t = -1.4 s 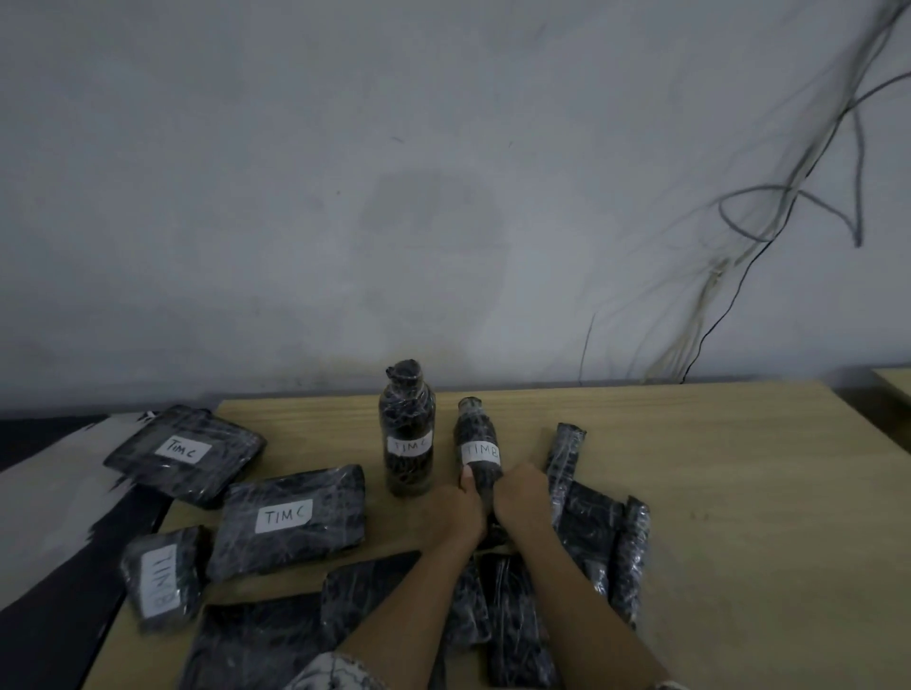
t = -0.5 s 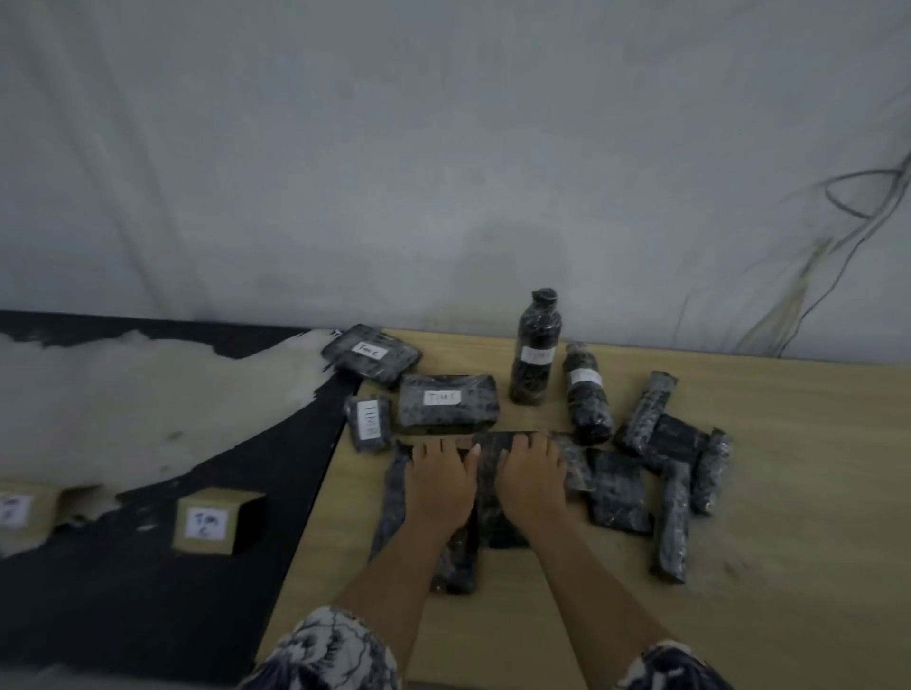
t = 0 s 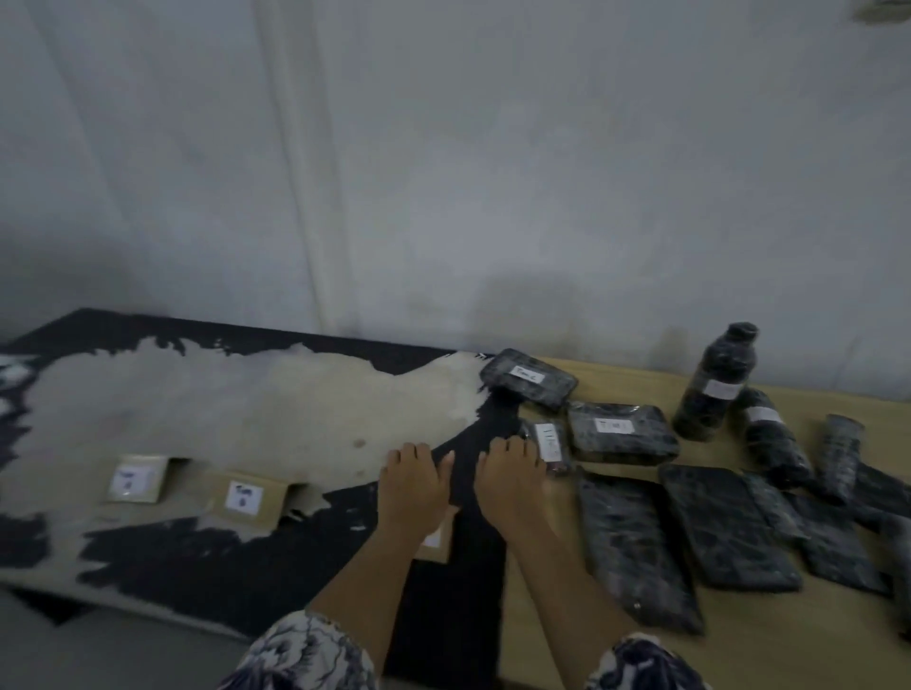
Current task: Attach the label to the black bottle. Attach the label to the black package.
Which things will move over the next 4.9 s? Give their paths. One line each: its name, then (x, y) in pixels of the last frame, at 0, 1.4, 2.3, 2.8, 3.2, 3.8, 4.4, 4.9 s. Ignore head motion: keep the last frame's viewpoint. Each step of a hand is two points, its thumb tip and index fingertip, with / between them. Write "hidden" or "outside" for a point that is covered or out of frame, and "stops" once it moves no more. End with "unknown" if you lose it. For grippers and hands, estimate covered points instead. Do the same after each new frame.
white TIM C label: hidden outside outside outside outside outside (139, 385) (273, 382)
left hand: (450, 451)/(426, 464) outside outside outside outside/(5, 386) (16, 384)/(13, 390) (161, 384)/(161, 390) (267, 391)/(272, 389)
right hand: (477, 493)/(492, 483) (21, 431)/(22, 435) outside outside/(12, 389) outside/(1, 411) (30, 385)/(20, 386) (163, 381)/(161, 385) (310, 384)/(305, 384)

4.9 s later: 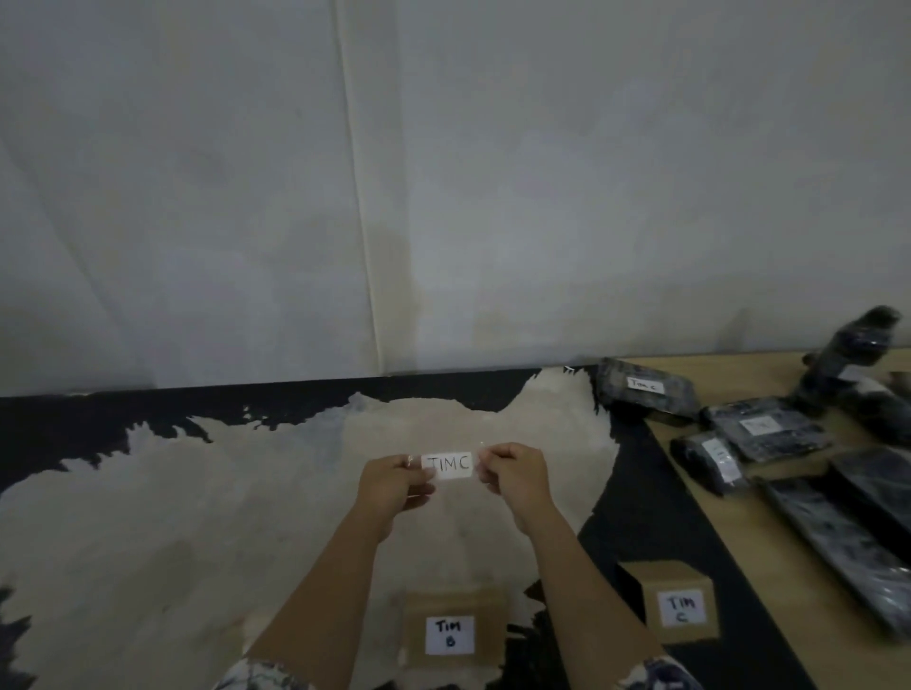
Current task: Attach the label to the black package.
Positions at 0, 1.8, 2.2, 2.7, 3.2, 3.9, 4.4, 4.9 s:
large flat black wrapped package: (847, 548) (887, 551) (854, 560) (847, 555) (828, 555) (807, 555) stops
white TIM C label: (448, 465) (860, 554) (825, 535) (827, 547) (815, 549) (804, 550) (810, 551) (813, 552)
left hand: (430, 475)/(429, 470) (825, 515)/(807, 522) (783, 511)/(771, 535) (778, 522)/(797, 555) (757, 530)/(752, 540) (755, 520)/(729, 527) (772, 533)/(729, 528) (760, 521)/(733, 527)
right hand: (485, 454)/(479, 456) (896, 575)/(881, 585) (855, 535)/(848, 547) (845, 539)/(847, 552) (863, 562)/(871, 549) (832, 558)/(859, 557) (842, 542)/(878, 527) (848, 532)/(880, 529)

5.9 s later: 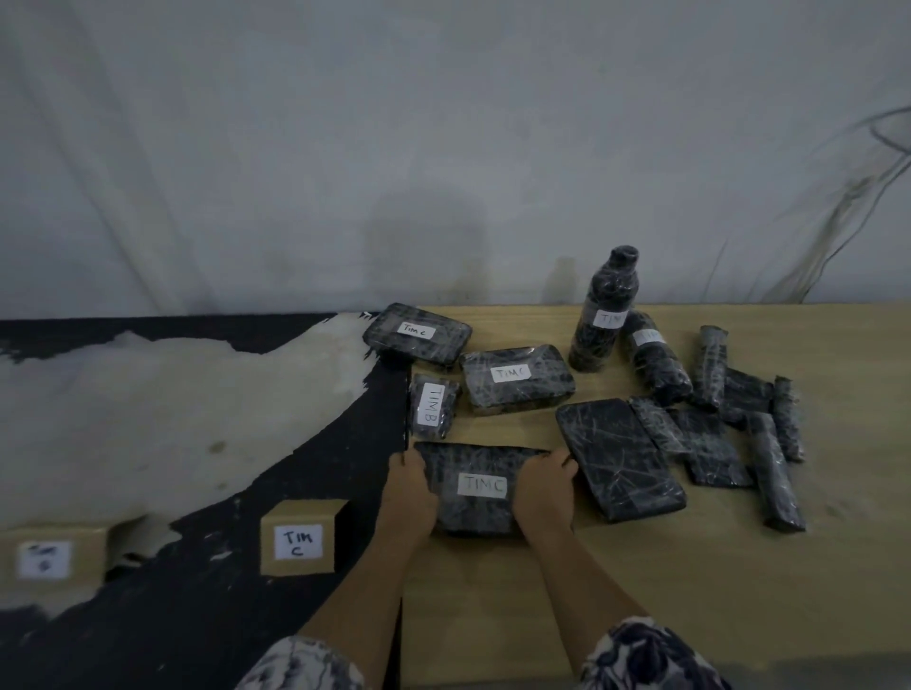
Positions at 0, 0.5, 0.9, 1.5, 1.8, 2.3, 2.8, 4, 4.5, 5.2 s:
white TIM C label: hidden hidden outside outside outside outside outside outside outside (136, 478)
left hand: (419, 483)/(425, 466) (188, 467)/(193, 447) outside outside outside outside outside outside outside (94, 475)/(109, 470)
right hand: (533, 476)/(541, 472) (281, 468)/(296, 444) (35, 464)/(44, 444) outside outside outside outside outside (13, 388)/(8, 387) (168, 477)/(175, 467)

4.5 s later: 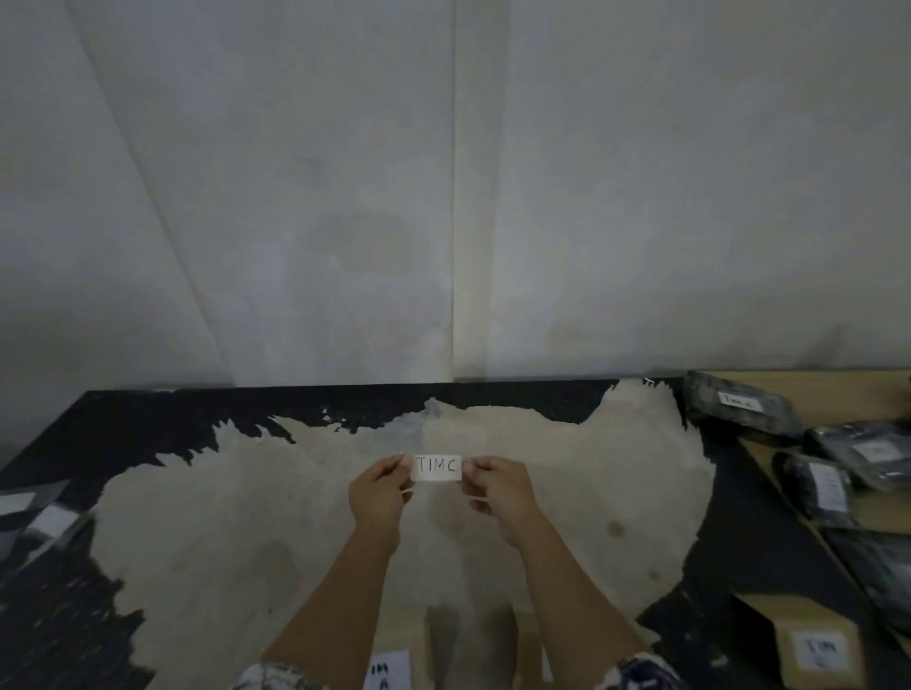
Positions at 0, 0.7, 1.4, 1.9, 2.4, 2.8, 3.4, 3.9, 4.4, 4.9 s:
white TIM C label: (437, 467) (654, 573) outside outside outside outside outside outside outside outside
left hand: (406, 464)/(407, 460) (611, 568)/(604, 561) outside outside outside outside outside outside outside outside
right hand: (465, 468)/(459, 466) (698, 574)/(688, 561) outside unknown

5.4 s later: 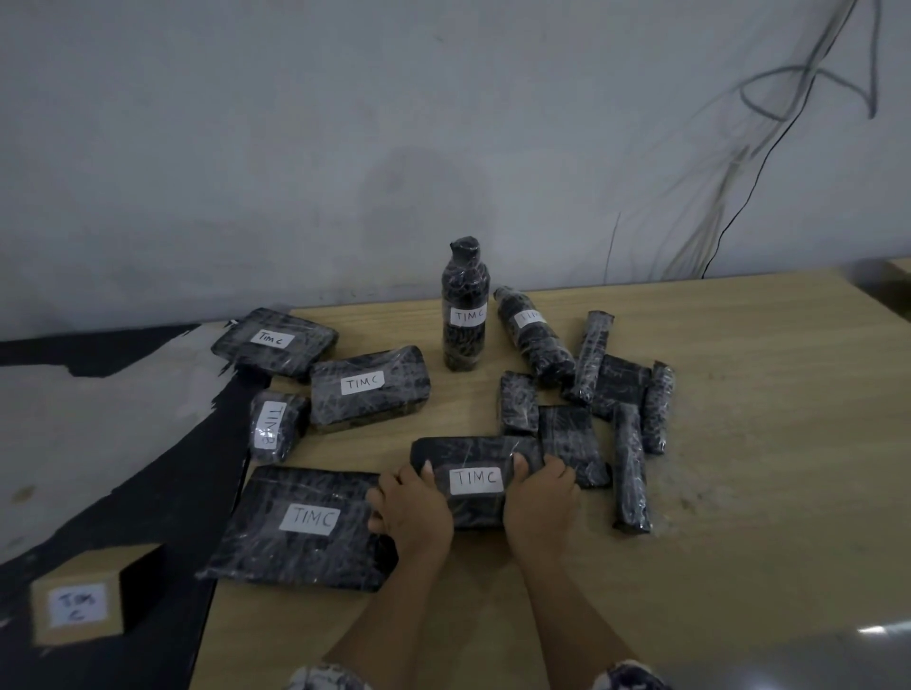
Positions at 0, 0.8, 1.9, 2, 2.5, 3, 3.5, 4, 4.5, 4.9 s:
left hand: (423, 461)/(407, 473) (417, 470)/(406, 458) outside outside outside outside outside outside outside outside
right hand: (520, 452)/(551, 458) (525, 487)/(554, 446) outside outside outside outside outside outside outside outside

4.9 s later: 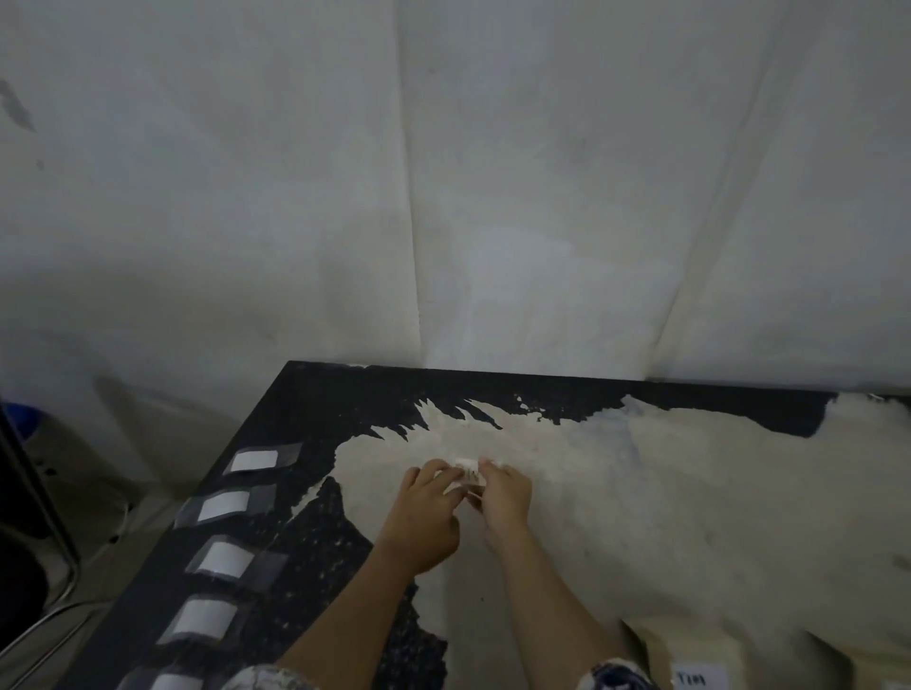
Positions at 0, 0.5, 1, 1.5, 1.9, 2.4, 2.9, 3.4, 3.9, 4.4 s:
white TIM B label: (467, 474) (505, 493) (608, 478) (668, 460) (769, 493) (889, 522) outside outside outside outside
left hand: (447, 531)/(462, 511) (470, 492)/(470, 478) (592, 464)/(602, 458) (690, 458)/(660, 462) (768, 497)/(772, 502) (872, 508)/(872, 513) outside outside outside outside
right hand: (480, 466)/(473, 467) (525, 496)/(511, 483) (610, 497)/(617, 456) (689, 463)/(680, 469) (797, 488)/(795, 484) outside outside outside outside outside

